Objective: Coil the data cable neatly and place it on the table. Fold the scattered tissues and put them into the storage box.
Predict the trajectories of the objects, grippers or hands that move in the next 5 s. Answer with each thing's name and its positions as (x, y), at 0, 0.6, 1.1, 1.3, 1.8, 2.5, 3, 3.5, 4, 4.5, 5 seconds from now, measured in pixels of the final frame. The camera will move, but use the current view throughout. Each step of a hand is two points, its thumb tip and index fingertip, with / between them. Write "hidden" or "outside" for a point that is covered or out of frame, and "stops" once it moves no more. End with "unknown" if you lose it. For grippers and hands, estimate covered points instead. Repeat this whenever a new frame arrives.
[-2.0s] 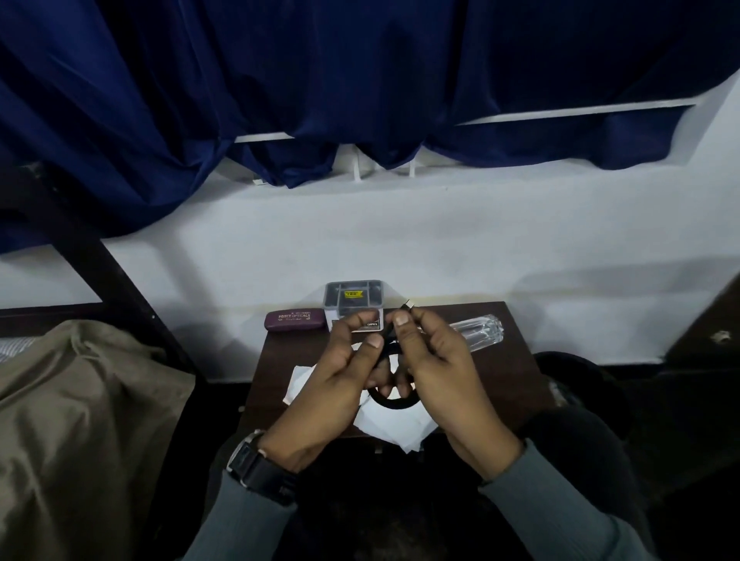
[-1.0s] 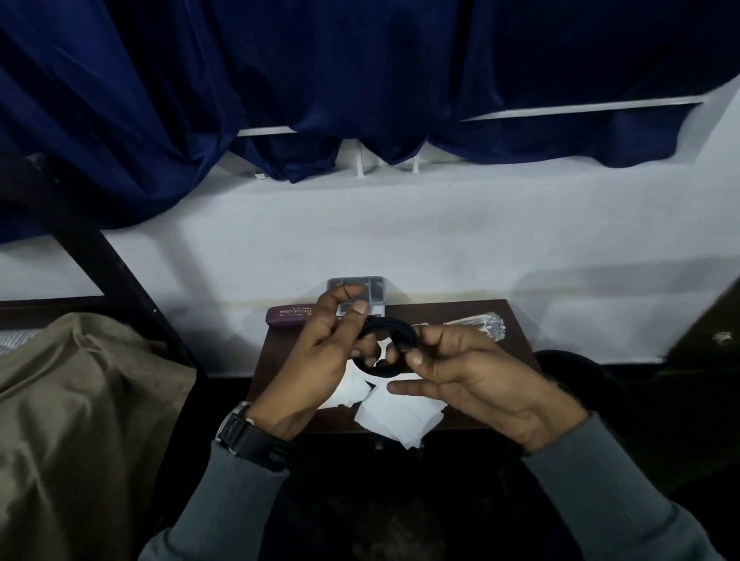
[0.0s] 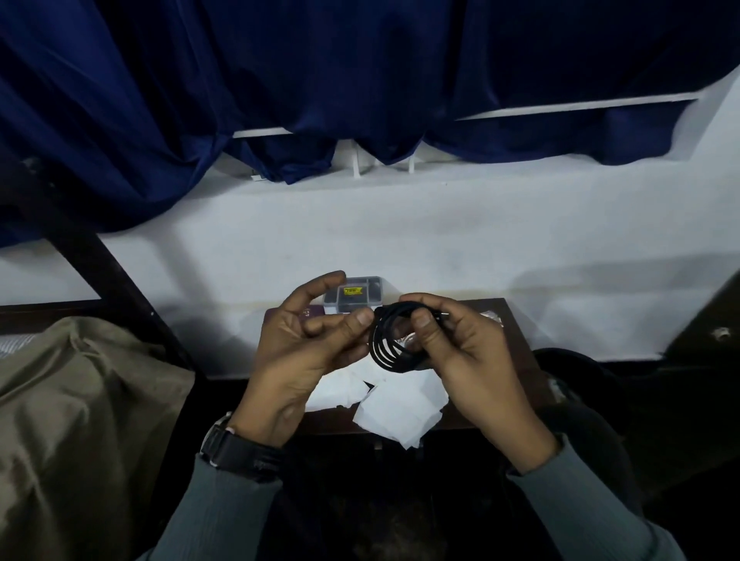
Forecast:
black data cable: (401, 337) (386, 330) (383, 328) (389, 331) (386, 371) (416, 287) (399, 309) stops
left hand: (368, 315)/(348, 274) (355, 303)/(357, 291) (353, 301)/(336, 268) (361, 308)/(351, 277) (385, 367)/(361, 301) (382, 363)/(363, 342) (374, 359)/(364, 337) (370, 363)/(360, 344) (359, 377)/(358, 361) (380, 401)/(353, 373) (370, 397)/(362, 368)
right hand: (416, 310)/(402, 298) (413, 322)/(404, 291) (408, 336)/(409, 301) (395, 342)/(400, 308) (406, 364)/(400, 346) (426, 283)/(424, 276) (408, 303)/(403, 299) (412, 294)/(409, 288) (442, 369)/(446, 365) (423, 380)/(430, 377) (432, 363)/(436, 368)

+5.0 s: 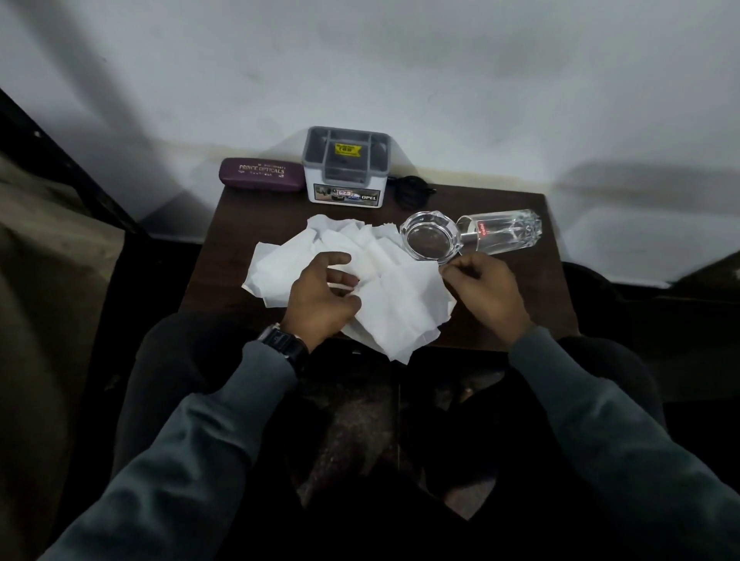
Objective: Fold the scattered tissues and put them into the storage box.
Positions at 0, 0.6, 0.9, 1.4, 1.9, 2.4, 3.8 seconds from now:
bunch of white tissues: (395, 304) (372, 265) (350, 199) (342, 224) (370, 218) (366, 232) (345, 233)
left hand: (356, 300)/(350, 261) (348, 243)/(325, 194) (252, 199)/(323, 203) (323, 207)/(354, 204) (332, 216)/(342, 204) (343, 225)/(345, 200) (329, 222)/(332, 209)
right hand: (443, 268)/(446, 274) (367, 247)/(360, 216) (344, 190)/(339, 175) (361, 189)/(361, 191) (427, 170)/(414, 182) (395, 218)/(389, 212) (360, 217)/(368, 202)

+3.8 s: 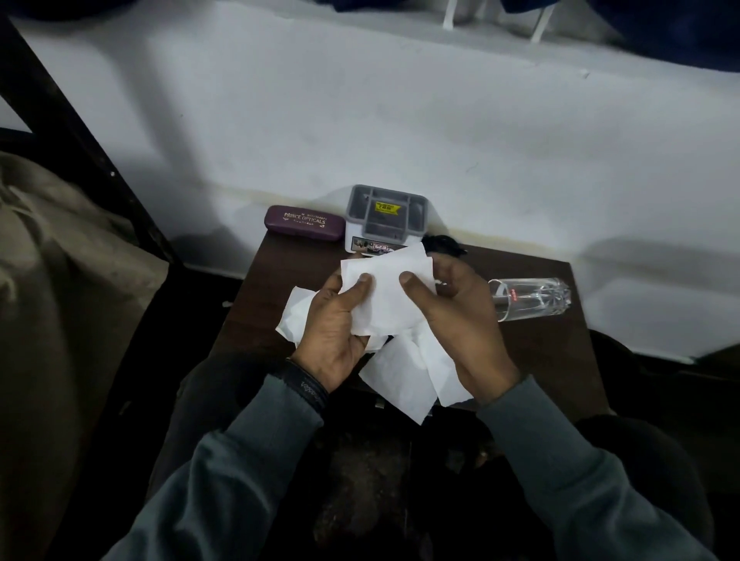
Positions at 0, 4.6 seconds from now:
bunch of white tissues: (387, 291) (380, 319)
left hand: (373, 279)/(374, 266) (333, 252)/(372, 276)
right hand: (404, 278)/(411, 264) (388, 281)/(376, 264)

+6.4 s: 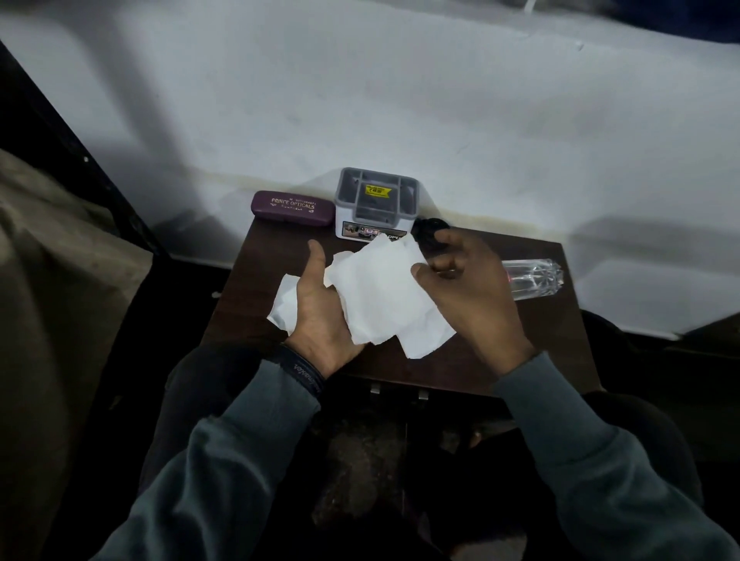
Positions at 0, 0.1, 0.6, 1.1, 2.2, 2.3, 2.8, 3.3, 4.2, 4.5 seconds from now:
bunch of white tissues: (379, 289) (377, 290) (388, 295) (391, 300) (400, 293) (399, 291) (386, 288) (395, 293) (379, 296) (402, 271)
left hand: (316, 238)/(375, 252) (317, 235)/(363, 250) (388, 273)/(397, 266) (393, 281)/(392, 260) (401, 286)/(403, 268) (401, 291)/(402, 269) (399, 285)/(399, 266) (410, 308)/(414, 279) (385, 286)/(411, 261) (395, 272)/(380, 253)
right hand: (416, 265)/(433, 234) (406, 268)/(424, 235) (408, 267)/(408, 251) (404, 281)/(416, 259) (420, 274)/(426, 263) (423, 268)/(422, 262) (406, 270)/(399, 253) (414, 259)/(411, 236) (386, 282)/(410, 245) (406, 274)/(433, 237)

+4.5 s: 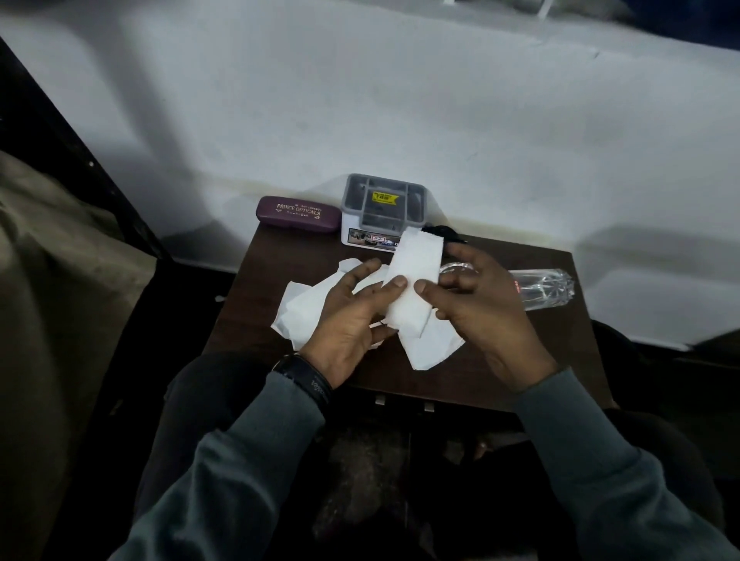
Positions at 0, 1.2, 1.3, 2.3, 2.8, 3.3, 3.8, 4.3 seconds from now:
bunch of white tissues: (410, 281) (421, 192) (421, 195) (420, 202) stops
bunch of white tissues: (434, 344) (434, 344) (434, 344) (434, 344) (425, 338) (385, 272) (341, 277) (252, 272)
left hand: (403, 282)/(387, 262) (375, 270)/(366, 253) (375, 268)/(367, 253) (366, 263)/(358, 253) (365, 271)/(355, 260) (327, 249)/(397, 260) (332, 271)/(347, 264) (242, 262)/(246, 251)
right hand: (415, 284)/(442, 247) (436, 187)/(452, 134) (430, 194)/(448, 142) (440, 320)/(447, 321) (434, 338)/(440, 335) (392, 289)/(413, 252) (394, 275)/(419, 259) (394, 305)/(405, 282)

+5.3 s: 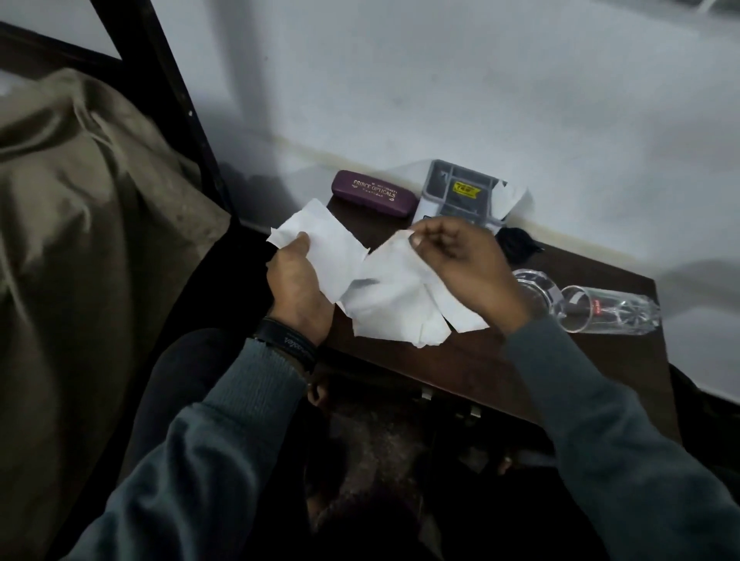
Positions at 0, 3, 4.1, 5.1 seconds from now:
bunch of white tissues: (320, 248) (378, 253) (420, 268) (343, 238)
left hand: (310, 239)/(314, 232) (372, 252)/(372, 242) (380, 212)/(438, 229) (338, 232)/(327, 223)
right hand: (415, 242)/(408, 236) (364, 416)/(359, 409) (434, 247)/(449, 210) (387, 327)/(389, 292)

